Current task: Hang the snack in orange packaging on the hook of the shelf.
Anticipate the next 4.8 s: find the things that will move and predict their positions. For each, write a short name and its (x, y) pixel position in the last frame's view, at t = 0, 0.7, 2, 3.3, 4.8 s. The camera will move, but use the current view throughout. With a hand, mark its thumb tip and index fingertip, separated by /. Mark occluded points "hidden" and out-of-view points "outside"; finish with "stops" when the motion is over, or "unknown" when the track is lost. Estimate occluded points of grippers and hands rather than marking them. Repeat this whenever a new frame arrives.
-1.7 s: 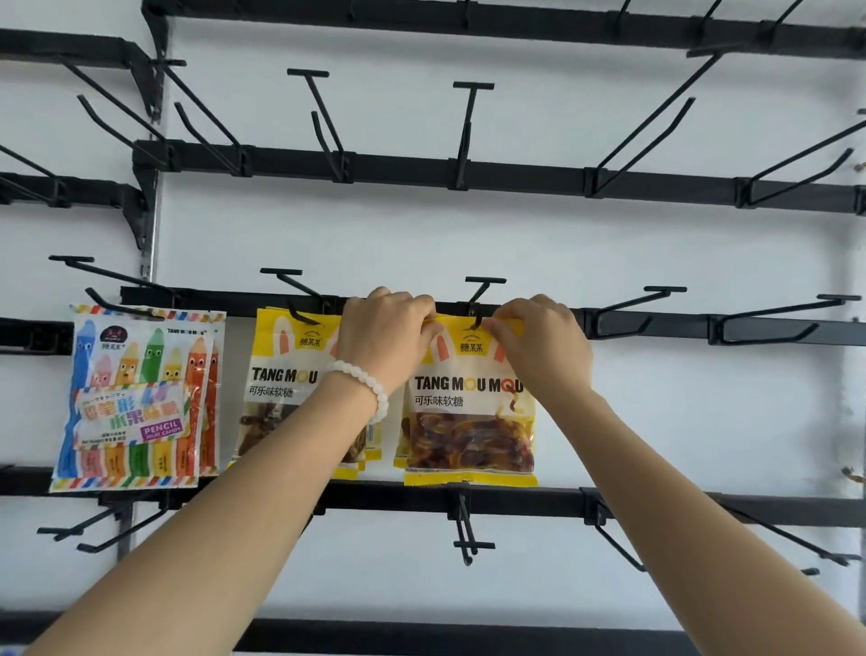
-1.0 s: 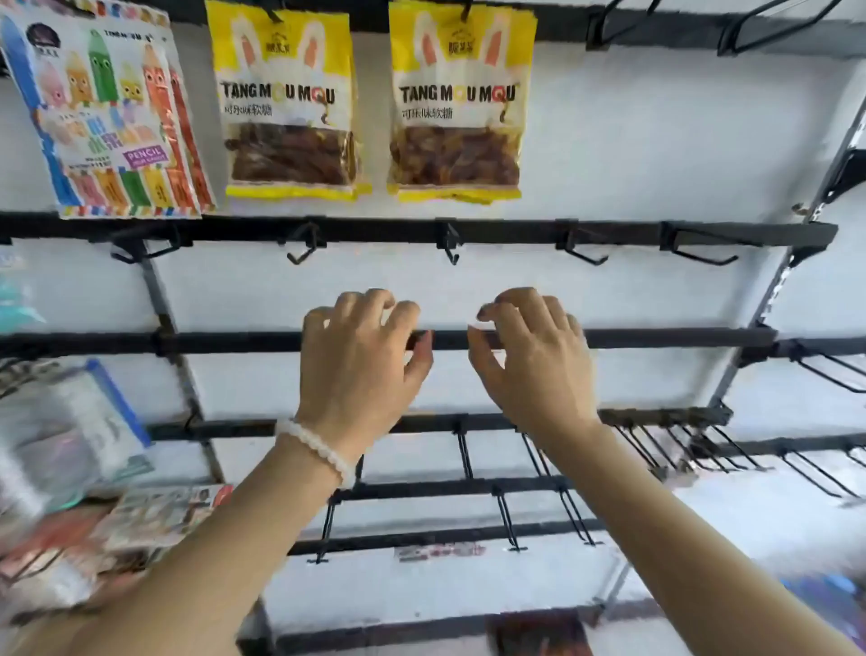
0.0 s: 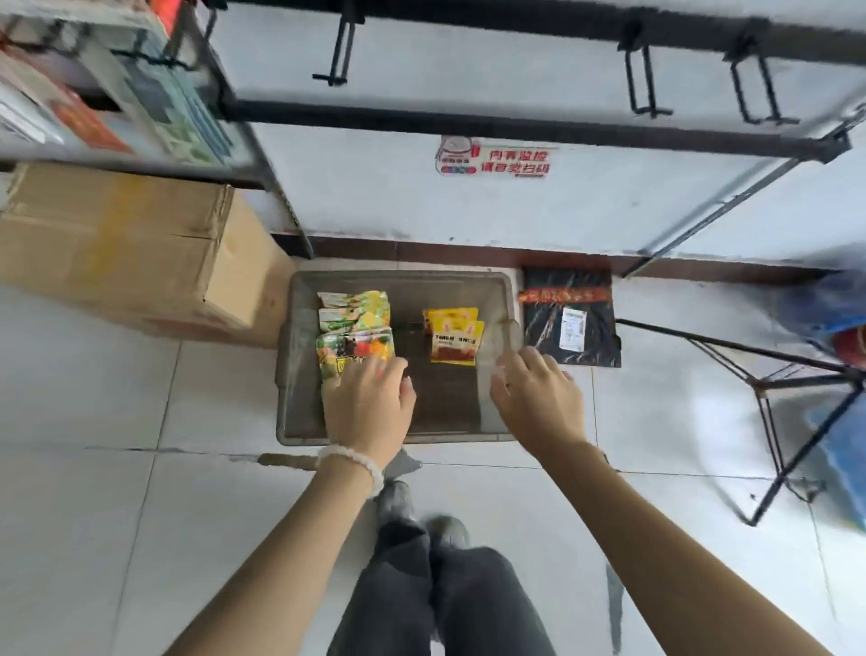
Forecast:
yellow gummy bear bag: (453, 315) (453, 315) (450, 333) hidden hidden
left hand: (401, 379)/(398, 374) (420, 337)/(416, 329) (431, 336)/(428, 339) unknown
right hand: (499, 376)/(504, 375) (458, 337)/(463, 326) (460, 347)/(458, 345) unknown

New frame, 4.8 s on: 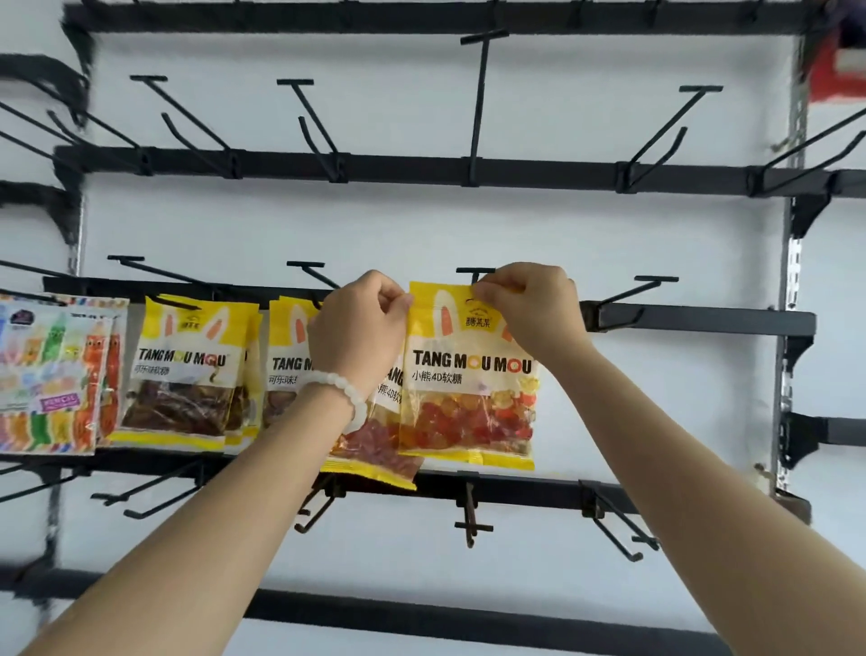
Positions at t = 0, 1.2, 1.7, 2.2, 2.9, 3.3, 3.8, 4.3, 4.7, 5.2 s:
yellow gummy bear bag: (471, 375) (459, 371) (463, 377) (460, 388) (464, 388) (461, 385) (473, 393) (512, 324) stops
yellow gummy bear bag: (376, 426) (372, 424) (379, 431) (375, 432) (373, 430) (338, 425) (362, 449) (459, 422) (476, 415) (486, 384)
left hand: (408, 288)/(403, 300) (405, 286)/(401, 297) (412, 292)/(407, 300) (405, 295)/(401, 304) (400, 315)/(392, 322) (367, 317)/(358, 324) (391, 307)/(381, 317) (473, 299)/(463, 307) (451, 316)/(435, 322) (456, 290)/(437, 279)
right hand: (477, 283)/(474, 284) (468, 270)/(474, 282) (476, 280)/(479, 294) (480, 302)/(470, 306) (485, 308)/(478, 301) (489, 308)/(485, 295) (509, 328)/(504, 316) (509, 380)/(515, 347) (521, 345)/(526, 345) (518, 290)/(518, 293)

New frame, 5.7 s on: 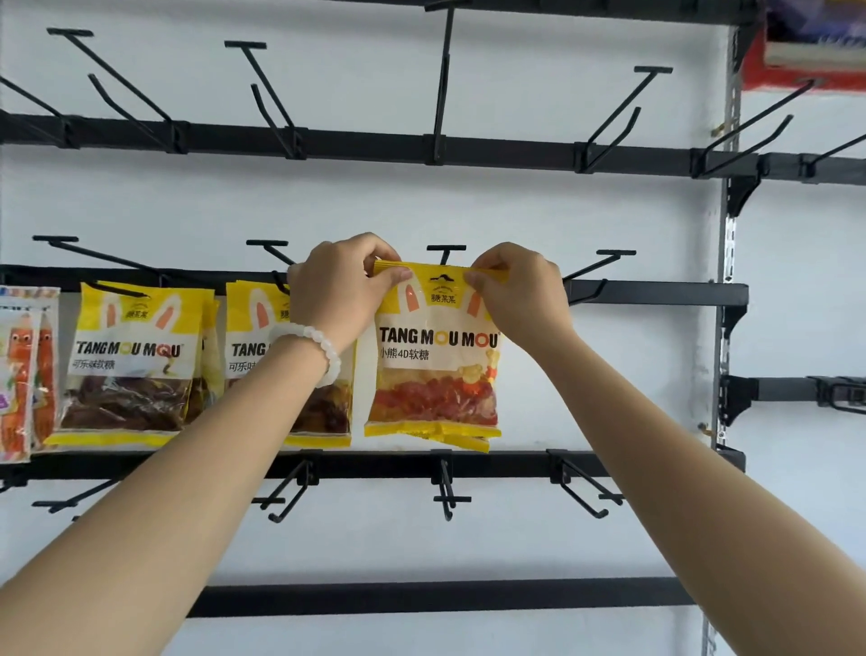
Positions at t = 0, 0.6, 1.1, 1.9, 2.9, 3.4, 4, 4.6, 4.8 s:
left hand: (414, 262)/(398, 258) (414, 256)/(402, 256) (419, 287)/(403, 282) (388, 382)/(372, 382) outside outside outside outside outside
right hand: (470, 266)/(470, 269) (476, 260)/(476, 265) (470, 285)/(469, 288) (465, 392)/(467, 389) outside outside outside outside outside

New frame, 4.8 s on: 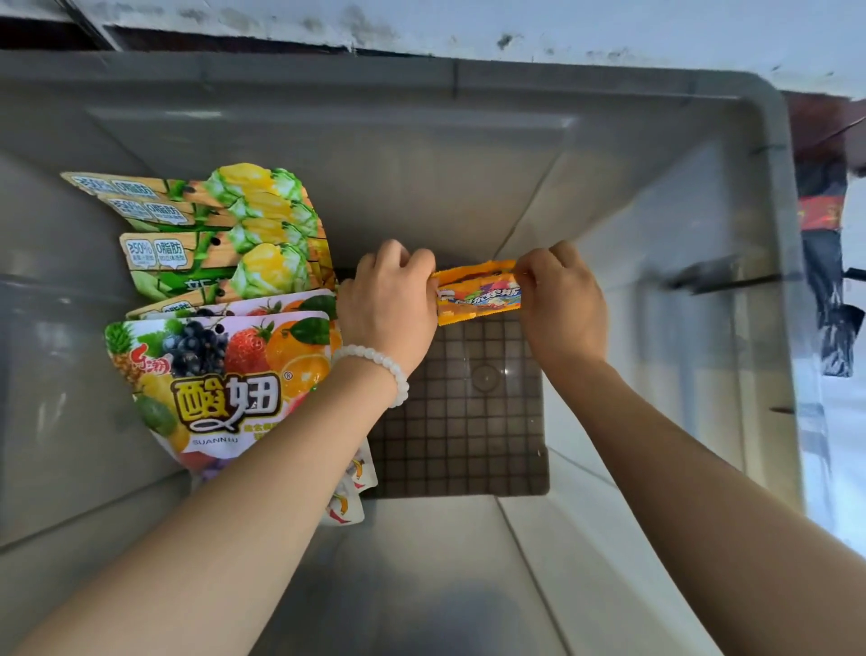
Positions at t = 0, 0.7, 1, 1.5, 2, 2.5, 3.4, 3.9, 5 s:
orange candy bag: (478, 293) (541, 437) hidden hidden hidden hidden hidden hidden hidden
left hand: (425, 275)/(417, 273) (408, 479)/(360, 554) unknown
right hand: (533, 279)/(520, 272) (721, 465)/(735, 469) unknown

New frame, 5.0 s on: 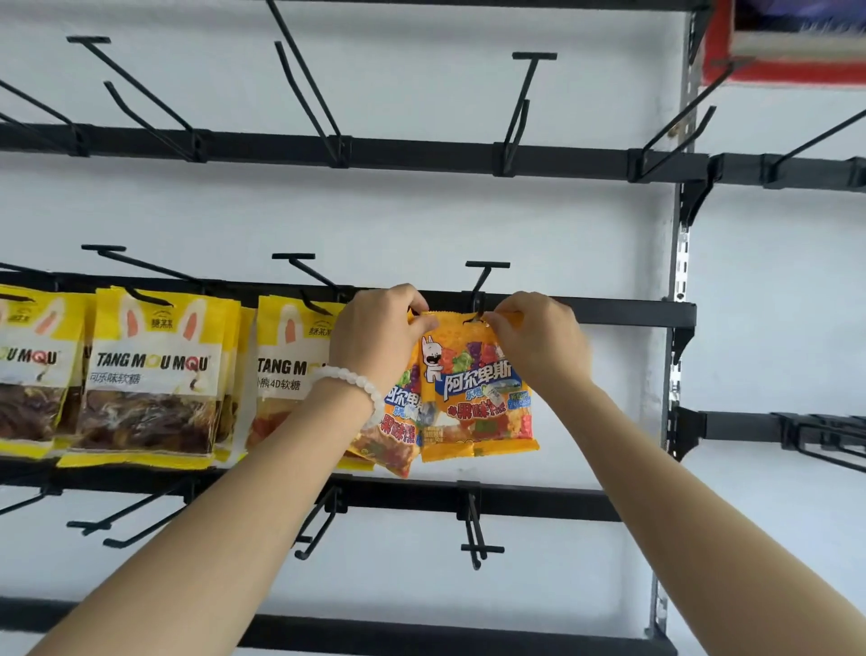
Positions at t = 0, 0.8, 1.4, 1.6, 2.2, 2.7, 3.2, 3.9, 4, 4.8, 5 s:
orange candy bag: (475, 384) (462, 383) (417, 432) stops
orange candy bag: (391, 417) (369, 454) (316, 526) (366, 498) (420, 449) (483, 366) (479, 364) (468, 376) (467, 378) (456, 392) (456, 392)
left hand: (437, 308)/(421, 299) (418, 359)/(396, 353) (380, 424)/(364, 419) (411, 383)/(395, 380) (441, 358)/(422, 350) (466, 284)/(454, 286) (458, 276)/(449, 276) (448, 316)/(448, 302) (445, 322)/(446, 304) outside outside
right hand: (490, 306)/(494, 313) (500, 350)/(510, 317) (467, 423)/(473, 399) (444, 447)/(447, 412) (469, 372)/(471, 378) (512, 288)/(510, 294) (507, 276)/(506, 283) (499, 312)/(497, 312) (500, 316)/(503, 309) outside outside

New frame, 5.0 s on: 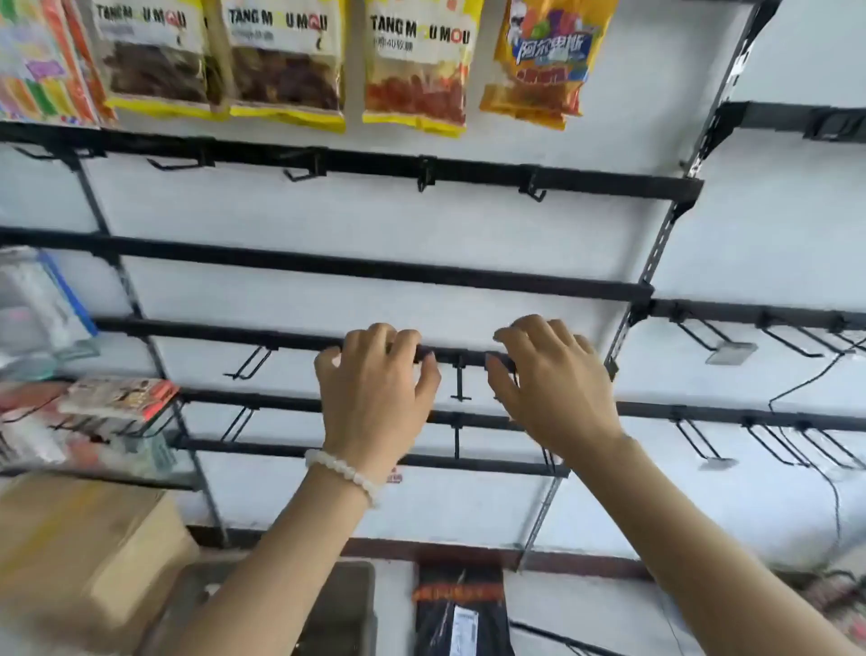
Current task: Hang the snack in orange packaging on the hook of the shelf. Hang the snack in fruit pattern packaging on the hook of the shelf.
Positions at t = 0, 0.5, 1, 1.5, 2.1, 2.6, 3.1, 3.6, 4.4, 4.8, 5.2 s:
fruit pattern candy pouch: hidden hidden hidden hidden (240, 645) (240, 645) outside outside (114, 542) (100, 470) (90, 393)
left hand: (426, 357)/(412, 352) (231, 555)/(226, 537) (59, 623)/(57, 616) outside outside/(205, 638) outside/(211, 649) outside outside (48, 520)/(37, 520) (28, 417)/(35, 419) (18, 310)/(10, 318)
right hand: (499, 355)/(506, 347) (300, 544)/(322, 527) (156, 600)/(173, 601) (213, 644)/(225, 639) (248, 638)/(254, 631) (249, 641)/(253, 637) (239, 655)/outside outside (136, 473)/(137, 477) (117, 360)/(104, 367) (85, 283)/(92, 292)

